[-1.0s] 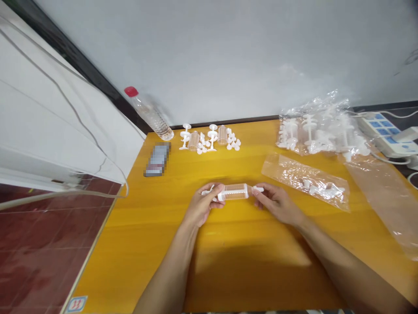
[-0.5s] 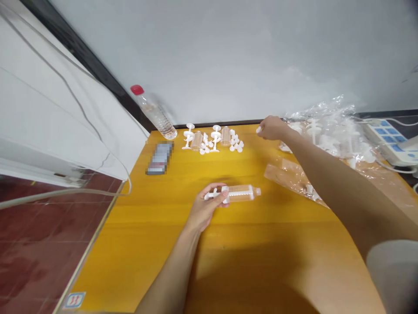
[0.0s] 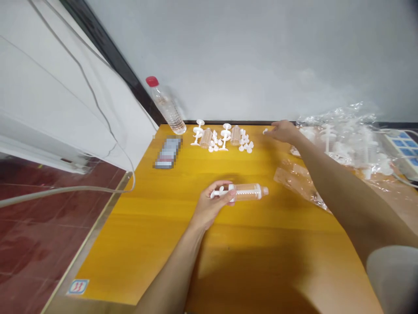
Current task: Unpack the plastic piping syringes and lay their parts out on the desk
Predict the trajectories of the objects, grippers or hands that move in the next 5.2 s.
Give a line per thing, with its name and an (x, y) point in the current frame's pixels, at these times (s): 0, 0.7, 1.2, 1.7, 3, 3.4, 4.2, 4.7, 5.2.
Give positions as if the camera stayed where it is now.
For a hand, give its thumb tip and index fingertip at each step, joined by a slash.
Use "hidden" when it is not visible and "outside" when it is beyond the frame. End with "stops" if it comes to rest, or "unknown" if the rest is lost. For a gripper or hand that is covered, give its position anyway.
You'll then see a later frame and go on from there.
white syringe plunger: (223, 193) (240, 203) (261, 134) (265, 129) (256, 136) stops
clear syringe barrel: (248, 192) (288, 189) (282, 149) (277, 143) (274, 130) (269, 137) stops
clear plastic bag: (299, 184) (299, 184) (299, 184) (299, 184) (299, 184) (299, 184) (299, 184) (299, 184) (312, 204)
left hand: (235, 191)/(231, 185) (244, 200)/(236, 192) (263, 139)/(262, 127) (267, 139)/(261, 133) (277, 140)/(282, 126) (270, 147)/(276, 130) (268, 148)/(269, 128) (268, 134)/(269, 112) (279, 192)/(275, 181)
right hand: (267, 132)/(271, 131) (300, 188)/(294, 191) (275, 142)/(284, 147) (271, 143)/(282, 148) (276, 134)/(271, 131) (277, 135)/(273, 131) (273, 137)/(270, 134) (278, 135)/(275, 129) (294, 213)/(296, 192)

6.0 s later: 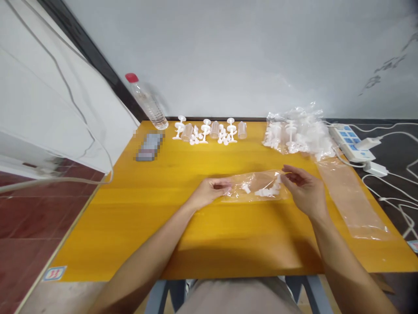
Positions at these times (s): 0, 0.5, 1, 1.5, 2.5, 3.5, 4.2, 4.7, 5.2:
white piping nozzle: hidden (229, 189) (227, 193) (216, 180) hidden hidden hidden hidden hidden
white piping nozzle: hidden hidden hidden hidden hidden hidden hidden (225, 178) (248, 132)
left hand: (233, 191)/(233, 185) (231, 195)/(233, 187) (230, 196)/(234, 193) (221, 181)/(221, 181) (230, 160)/(226, 163) (252, 136)/(253, 134) (235, 192)/(236, 189) (227, 181)/(222, 180) (252, 138)/(250, 135)
right hand: (282, 176)/(282, 169) (281, 173)/(281, 172) (283, 174)/(282, 172) (285, 181)/(286, 178) (268, 184)/(266, 178) (260, 191)/(260, 181) (264, 189)/(260, 182) (265, 189)/(262, 181) (265, 188)/(263, 182)

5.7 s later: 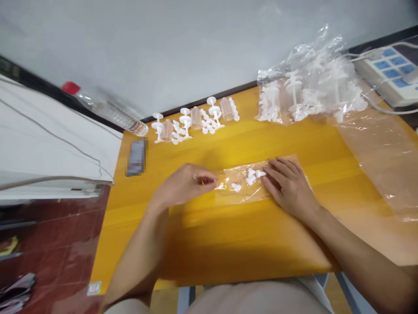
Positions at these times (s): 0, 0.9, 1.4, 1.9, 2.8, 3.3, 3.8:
white piping nozzle: (236, 187) (244, 94) (238, 104) (238, 104) hidden hidden hidden
white piping nozzle: hidden hidden hidden (247, 185) (237, 104) (239, 110) (239, 110)
left hand: (219, 183)/(218, 185) (247, 97)/(248, 98) (238, 100)/(241, 99) (237, 194)/(239, 194) (237, 109)/(239, 104) (232, 113)/(230, 112) (245, 190)/(248, 183)
right hand: (267, 179)/(264, 169) (264, 182)/(260, 174) (264, 181)/(260, 174) (265, 179)/(262, 175) (269, 178)/(266, 172) (268, 177)/(266, 172) (262, 181)/(260, 178)

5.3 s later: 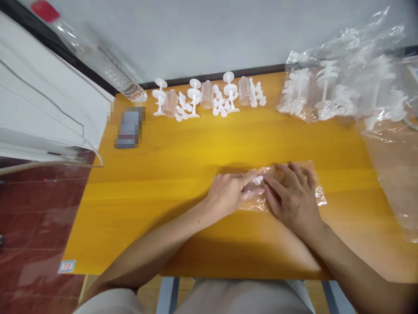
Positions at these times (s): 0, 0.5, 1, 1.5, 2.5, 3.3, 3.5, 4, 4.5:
clear plastic bag: (274, 187) (274, 187) (272, 193) (276, 201) (407, 191) (410, 185) stops
white piping nozzle: (257, 181) (249, 167) (261, 101) (256, 103) hidden hidden hidden hidden hidden
clear plastic bag: (296, 91) (296, 91) (296, 91) (296, 91) (296, 91) (288, 133) (295, 166) (266, 183) (259, 186)
white syringe plunger: hidden hidden hidden hidden hidden (291, 117) (296, 150) (250, 183) (241, 192)
clear syringe barrel: hidden hidden hidden hidden hidden (292, 147) (302, 178) (274, 187) (263, 194)
left hand: (259, 188)/(261, 178) (244, 171)/(246, 165) (238, 201)/(236, 176) (227, 193)/(234, 189) (234, 187)/(236, 178) (293, 167)/(302, 158) (304, 220)/(307, 213) (230, 184)/(227, 173) (225, 198)/(227, 195)
right hand: (269, 188)/(265, 176) (265, 175)/(262, 168) (261, 109)/(263, 104) (271, 187)/(266, 177) outside (311, 125)/(312, 127) (293, 160)/(313, 140) (264, 194)/(252, 162) (255, 199)/(255, 169)

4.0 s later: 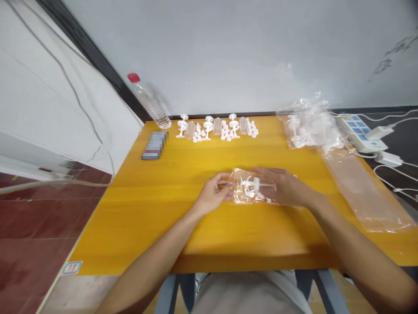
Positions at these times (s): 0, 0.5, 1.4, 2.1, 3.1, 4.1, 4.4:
clear plastic bag: (261, 188) (256, 188) (260, 181) (304, 177) stops
white syringe plunger: (250, 184) (243, 187) (236, 170) (219, 172) (214, 171) (214, 178) (211, 173)
clear syringe barrel: (266, 186) (259, 189) (254, 171) (243, 171) (233, 176) (230, 181) (231, 176)
white piping nozzle: hidden hidden (275, 170) (267, 166) (254, 173) (250, 180) (253, 173)
left hand: (235, 184)/(232, 178) (232, 193)/(233, 191) (220, 173)/(220, 174) (205, 176)/(203, 175) (222, 177)/(222, 179) (217, 172)/(220, 182) (218, 182)/(219, 173)
right hand: (260, 192)/(251, 168) (253, 197)/(253, 170) (266, 188)/(273, 158) (268, 165)/(266, 168) (248, 165)/(253, 181) (243, 174)/(252, 183) (243, 171)/(250, 176)

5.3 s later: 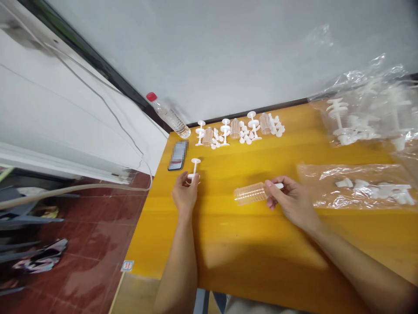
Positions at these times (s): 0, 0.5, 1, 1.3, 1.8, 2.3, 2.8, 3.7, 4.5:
clear plastic bag: (358, 187) (358, 187) (358, 187) (358, 187) (358, 187) (358, 187) (358, 187) (324, 189) (293, 186)
white syringe plunger: (200, 182) (186, 177) stops
clear syringe barrel: (251, 194) (254, 200) (240, 206) (243, 201) (200, 177) (200, 170) stops
white piping nozzle: (278, 186) (274, 187) (259, 198) (263, 196) (236, 168) (213, 163) (208, 160) stops
right hand: (266, 181)/(271, 189) (266, 180)/(274, 199) (261, 193)/(269, 207) (260, 186)/(272, 206) (237, 172)/(238, 173) (214, 165)/(214, 161) (211, 163)/(210, 159) (347, 193)/(346, 182) (325, 190)/(332, 175)

